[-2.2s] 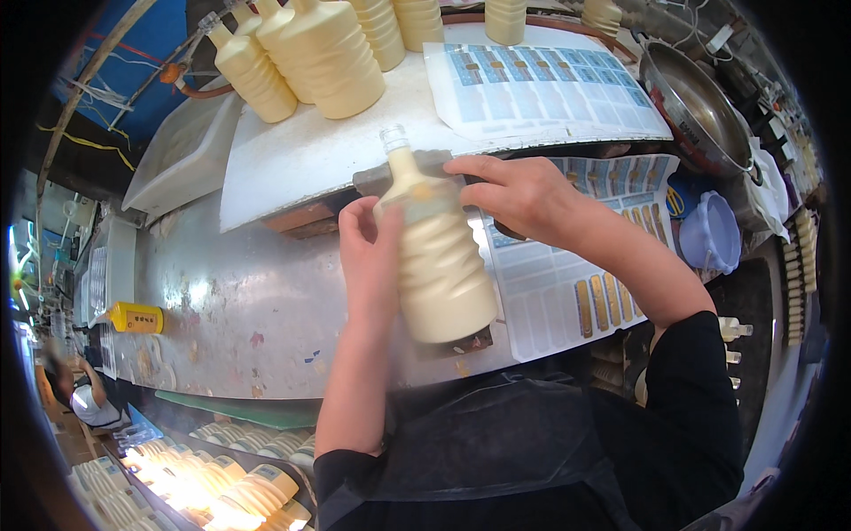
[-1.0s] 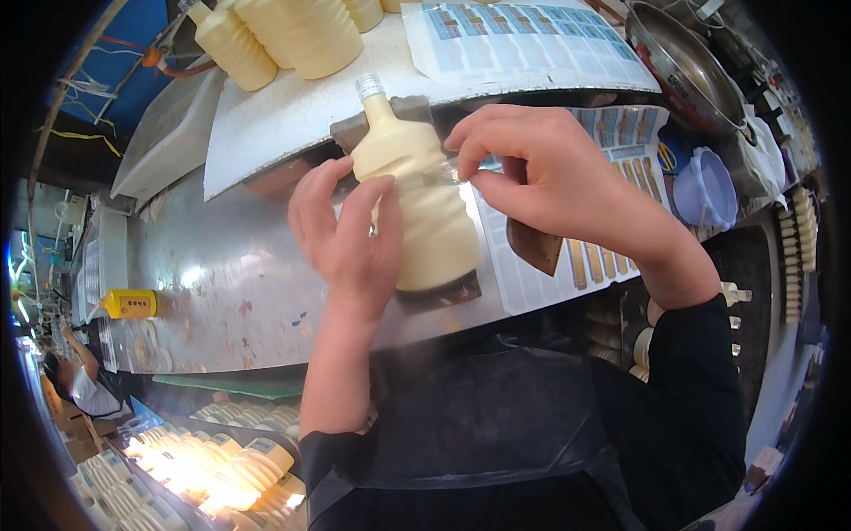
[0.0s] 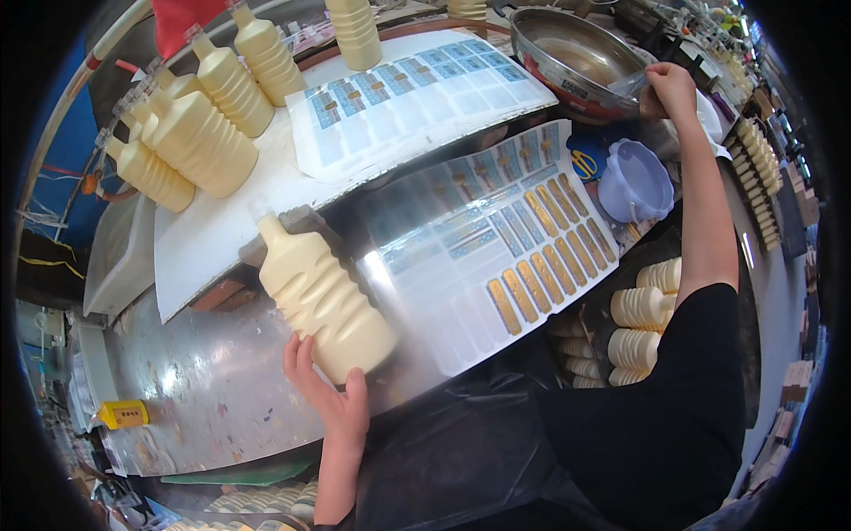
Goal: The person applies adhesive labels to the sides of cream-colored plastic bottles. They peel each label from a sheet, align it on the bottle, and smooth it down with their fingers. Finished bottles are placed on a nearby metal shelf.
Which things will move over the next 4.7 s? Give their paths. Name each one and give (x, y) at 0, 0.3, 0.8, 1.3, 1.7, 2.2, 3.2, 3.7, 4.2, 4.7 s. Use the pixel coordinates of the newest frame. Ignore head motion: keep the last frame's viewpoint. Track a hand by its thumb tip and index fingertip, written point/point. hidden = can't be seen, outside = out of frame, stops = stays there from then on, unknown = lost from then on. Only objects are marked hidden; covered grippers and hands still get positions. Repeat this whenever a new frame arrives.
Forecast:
pale blue label with gold emblem: (628, 84) (611, 98) (555, 146) (411, 271) (345, 351) (359, 344) stops
brown scraper: (652, 102) (628, 85) (621, 77) (541, 245) (459, 368) (428, 352) (442, 361) (434, 366) stops
left hand: (353, 371)/(306, 337) (352, 373)/(303, 341) (358, 370)/(309, 339) (400, 313)/(358, 267) (319, 365)/(324, 356) (337, 345)/(306, 329) (328, 348)/(305, 331) (336, 349)/(307, 331) stops
right hand: (648, 68)/(647, 64) (613, 55)/(619, 57) (586, 44)/(587, 41) (445, 231)/(435, 224) (411, 324)/(390, 330) (417, 328)/(397, 330) (388, 319)/(379, 308) (375, 330)/(370, 305) stops

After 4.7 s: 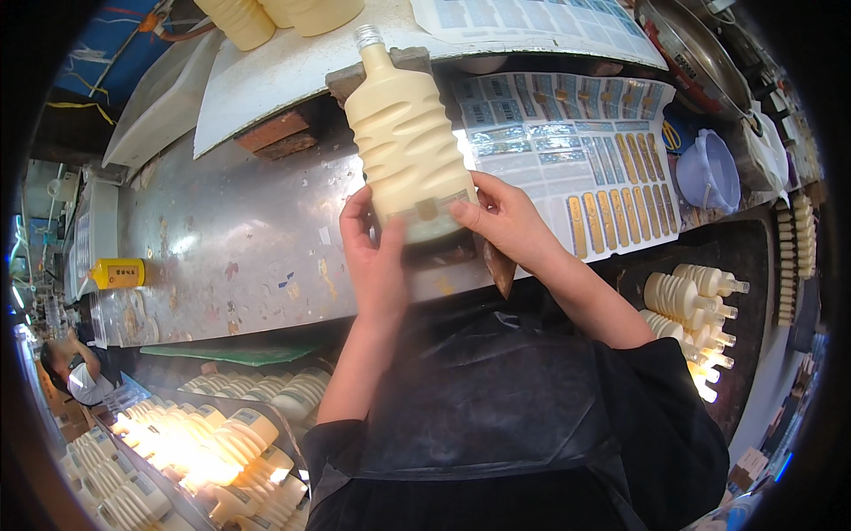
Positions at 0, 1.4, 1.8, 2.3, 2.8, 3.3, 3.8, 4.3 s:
brown scraper: (500, 265) (506, 263) (505, 263) (508, 259) (517, 249) (500, 262) (504, 251) (441, 212)
left hand: (398, 216)/(369, 189) (395, 221)/(373, 188) (395, 221)/(371, 187) (391, 220)/(370, 188) (380, 219)/(368, 189) (384, 217)/(369, 189) (385, 214)/(365, 187) (395, 216)/(366, 184)
right hand: (450, 207)/(448, 182) (463, 195)/(453, 183) (463, 195)/(452, 183) (466, 193)/(451, 179) (477, 188)/(456, 177) (457, 199)/(454, 173) (476, 183)/(463, 171) (460, 213)/(453, 185)

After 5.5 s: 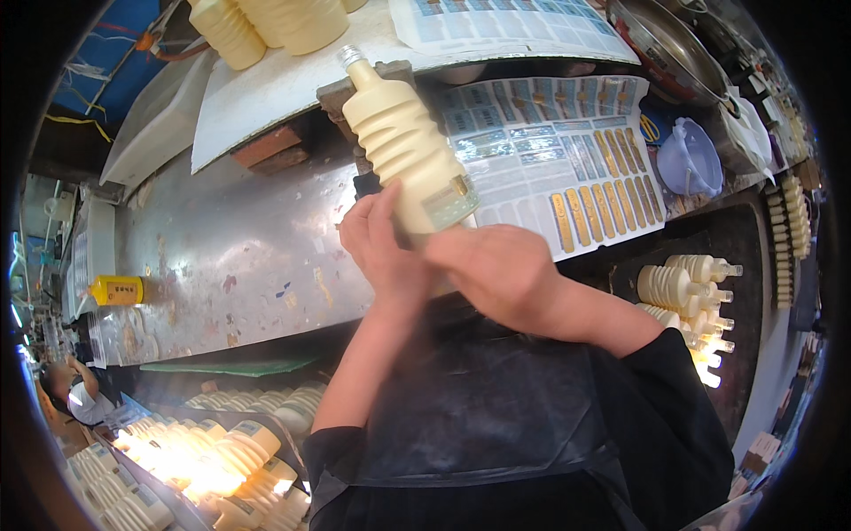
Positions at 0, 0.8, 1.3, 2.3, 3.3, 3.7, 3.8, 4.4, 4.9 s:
pale blue label with gold emblem: (451, 204) (430, 210) (420, 216) (423, 220) (426, 212) stops
brown scraper: (428, 247) (468, 229) (474, 230) (449, 231) (497, 223) (578, 272) (575, 282) (574, 277) (518, 215)
narrow gold strip label: (562, 223) (562, 223) (562, 223) (562, 223) (562, 223) (562, 223) (561, 216) (541, 215) (426, 147)
left hand: (437, 226)/(394, 183) (433, 238)/(387, 189) (408, 233)/(361, 197) (391, 204)/(351, 185) (376, 213)/(349, 190) (343, 216)/(341, 193) (337, 216)/(337, 194) (529, 233)/(524, 207) (416, 156)/(411, 156)
right hand: (457, 260)/(443, 242) (467, 211)/(470, 193) (479, 210)/(483, 197) (458, 207)/(459, 191) (511, 202)/(504, 191) (569, 239)/(569, 228) (563, 253)/(565, 232) (554, 224)/(538, 221) (462, 166)/(442, 138)

